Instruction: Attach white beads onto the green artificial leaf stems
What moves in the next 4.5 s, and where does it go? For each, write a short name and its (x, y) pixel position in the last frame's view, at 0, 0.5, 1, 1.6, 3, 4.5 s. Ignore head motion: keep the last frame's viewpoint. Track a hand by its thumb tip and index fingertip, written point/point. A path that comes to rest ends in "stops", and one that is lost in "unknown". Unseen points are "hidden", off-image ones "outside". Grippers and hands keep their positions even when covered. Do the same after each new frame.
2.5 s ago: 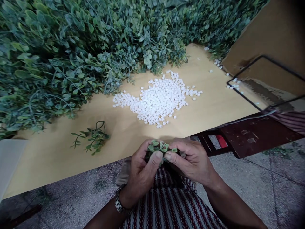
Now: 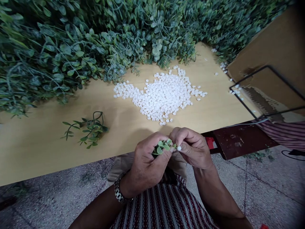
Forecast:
green artificial leaf sprig: (164, 147) (163, 149) (160, 149) (161, 147) (160, 143) (166, 152)
small white bead: (179, 148) (178, 150) (173, 151) (172, 150) (173, 149) hidden
left hand: (173, 146)/(174, 151) (172, 149)/(174, 153) (170, 148)/(172, 154) (169, 148)/(171, 152) (165, 138)/(167, 143) (170, 148)/(174, 156)
right hand: (179, 147)/(179, 149) (178, 148)/(176, 151) (174, 149)/(173, 152) (173, 147)/(173, 151) (175, 120)/(172, 123) (175, 146)/(173, 149)

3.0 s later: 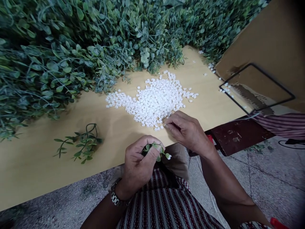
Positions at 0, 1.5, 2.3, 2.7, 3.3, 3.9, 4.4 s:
green artificial leaf sprig: (155, 151) (162, 159) (164, 159) (164, 158) (164, 157) (165, 158) (166, 160)
small white bead: (169, 156) hidden hidden hidden (173, 167) (172, 170) (173, 173)
left hand: (160, 145)/(163, 151) (165, 155)/(171, 163) (165, 152)/(169, 162) (167, 153)/(169, 162) (162, 153)/(166, 158) (164, 152)/(167, 157) (165, 152)/(168, 159)
right hand: (169, 126)/(166, 128) (170, 153)/(169, 156) (171, 153)/(169, 155) (172, 153)/(170, 154) (171, 151)/(170, 154) stops

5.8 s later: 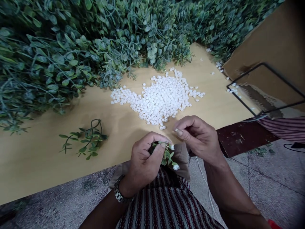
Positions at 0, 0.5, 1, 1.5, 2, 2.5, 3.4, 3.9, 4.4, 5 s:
green artificial leaf sprig: (166, 155) (171, 155) (170, 158) (169, 157) (171, 158) (172, 158) (166, 161) (178, 176) hidden hidden
green artificial leaf sprig: (89, 138) (89, 138) (89, 138) (89, 138) (89, 138) (89, 138) (89, 138) (89, 138) (89, 138) (95, 143)
small white bead: (176, 167) (180, 166) (177, 175) (177, 174) (178, 172) (179, 171) (173, 175) (185, 193) hidden hidden
small white bead: (172, 147) (177, 152) (176, 157) (176, 155) (174, 156) (174, 156) (173, 157) hidden hidden hidden
small white bead: (176, 130) (176, 140) (174, 141) (173, 141) (173, 141) (172, 140) (170, 144) hidden hidden hidden
left hand: (164, 143)/(170, 147) (171, 145)/(177, 147) (167, 148)/(172, 149) (166, 147)/(171, 149) (166, 145)/(171, 149) (165, 145)/(171, 149) (168, 146)/(169, 148) (176, 163)/(182, 160) (172, 144)/(176, 152) (74, 137)/(106, 132)
right hand: (176, 132)/(177, 132) (176, 142)/(181, 141) (174, 144)/(178, 144) (173, 144)/(177, 145) (173, 145)/(174, 143) (173, 146)/(173, 143) (184, 144)/(181, 140) (180, 165)/(182, 165) (169, 130)/(167, 131) (170, 135)/(170, 133)

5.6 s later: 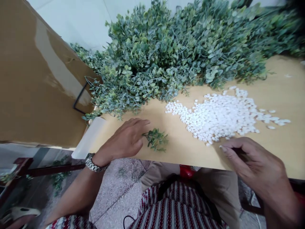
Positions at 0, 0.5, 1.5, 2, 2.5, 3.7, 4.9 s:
green artificial leaf sprig: (156, 139) (165, 139) (210, 157) (205, 159) (205, 161) (205, 165) (203, 162)
small white bead: (221, 147) (228, 146) (238, 165) (239, 171) (238, 174) (236, 178) (229, 169)
left hand: (140, 140)/(153, 125) (164, 142)/(172, 138) (237, 167)/(235, 164) (228, 168)/(234, 171) (225, 169)/(233, 173) (222, 172)/(229, 179) (224, 167)/(228, 173)
right hand: (225, 150)/(225, 148) (233, 150)/(234, 148) (243, 163)/(238, 165) (242, 169)/(239, 171) (240, 172)/(238, 174) (237, 176)/(238, 179) (231, 169)/(228, 167)

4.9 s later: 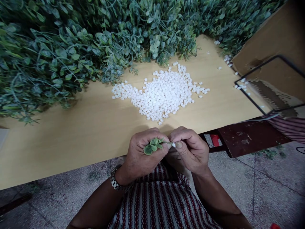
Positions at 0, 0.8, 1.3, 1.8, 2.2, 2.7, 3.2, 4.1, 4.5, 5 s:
green artificial leaf sprig: (154, 146) (153, 145) (152, 143) (153, 142) (158, 140) (172, 142) (170, 139) (167, 139) (168, 139) (171, 140)
small white bead: (173, 145) (170, 144) (171, 143) (171, 151) (170, 150) (186, 155) (185, 150) (177, 160) (178, 159) (180, 156)
small white bead: hidden hidden hidden hidden (174, 126) (176, 137) (181, 129) (177, 129) stops
left hand: (170, 144)/(172, 149) (169, 143)/(168, 149) (164, 141)/(163, 141) (159, 142)/(159, 135) (159, 141)/(160, 144) (175, 141)/(174, 135) (171, 137)/(177, 139) (170, 135)/(173, 142) (169, 135)/(175, 141) (171, 137)/(177, 140)
right hand: (175, 143)/(172, 144) (173, 142)/(170, 143) (178, 136)/(173, 137) (165, 122)/(162, 125) (174, 128)/(174, 128) (177, 140)/(180, 141) (181, 132)/(185, 133) (179, 130)/(181, 132) (178, 131)/(180, 132) (178, 133)/(178, 134)

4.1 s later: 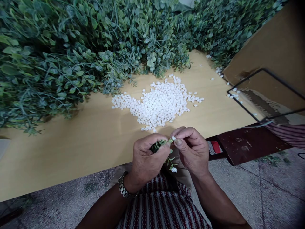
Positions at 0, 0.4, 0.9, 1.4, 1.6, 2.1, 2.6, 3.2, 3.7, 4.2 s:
green artificial leaf sprig: (164, 148) (165, 148) (168, 150) (168, 150) (169, 151) (168, 151) (171, 157) (170, 157) (170, 158) (165, 153)
small white bead: (173, 138) (173, 138) (173, 140) (172, 140) (174, 140) (174, 141) (177, 149) (174, 150) (174, 151) (175, 148)
left hand: (166, 144)/(170, 151) (166, 144)/(171, 151) (168, 146)/(174, 149) (167, 146)/(173, 151) (167, 146)/(173, 152) (168, 148)/(176, 150) (170, 152)/(178, 156) (169, 152)/(176, 158) (169, 154)/(176, 158) (169, 156)/(173, 144)
right hand: (175, 140)/(177, 141) (174, 140)/(176, 141) (174, 142)/(175, 143) (174, 144)/(172, 143) (174, 144)/(174, 144) (178, 146)/(175, 145) (178, 149)/(178, 148) (175, 149)/(177, 148) (174, 151)/(175, 150) (175, 145)/(176, 147)

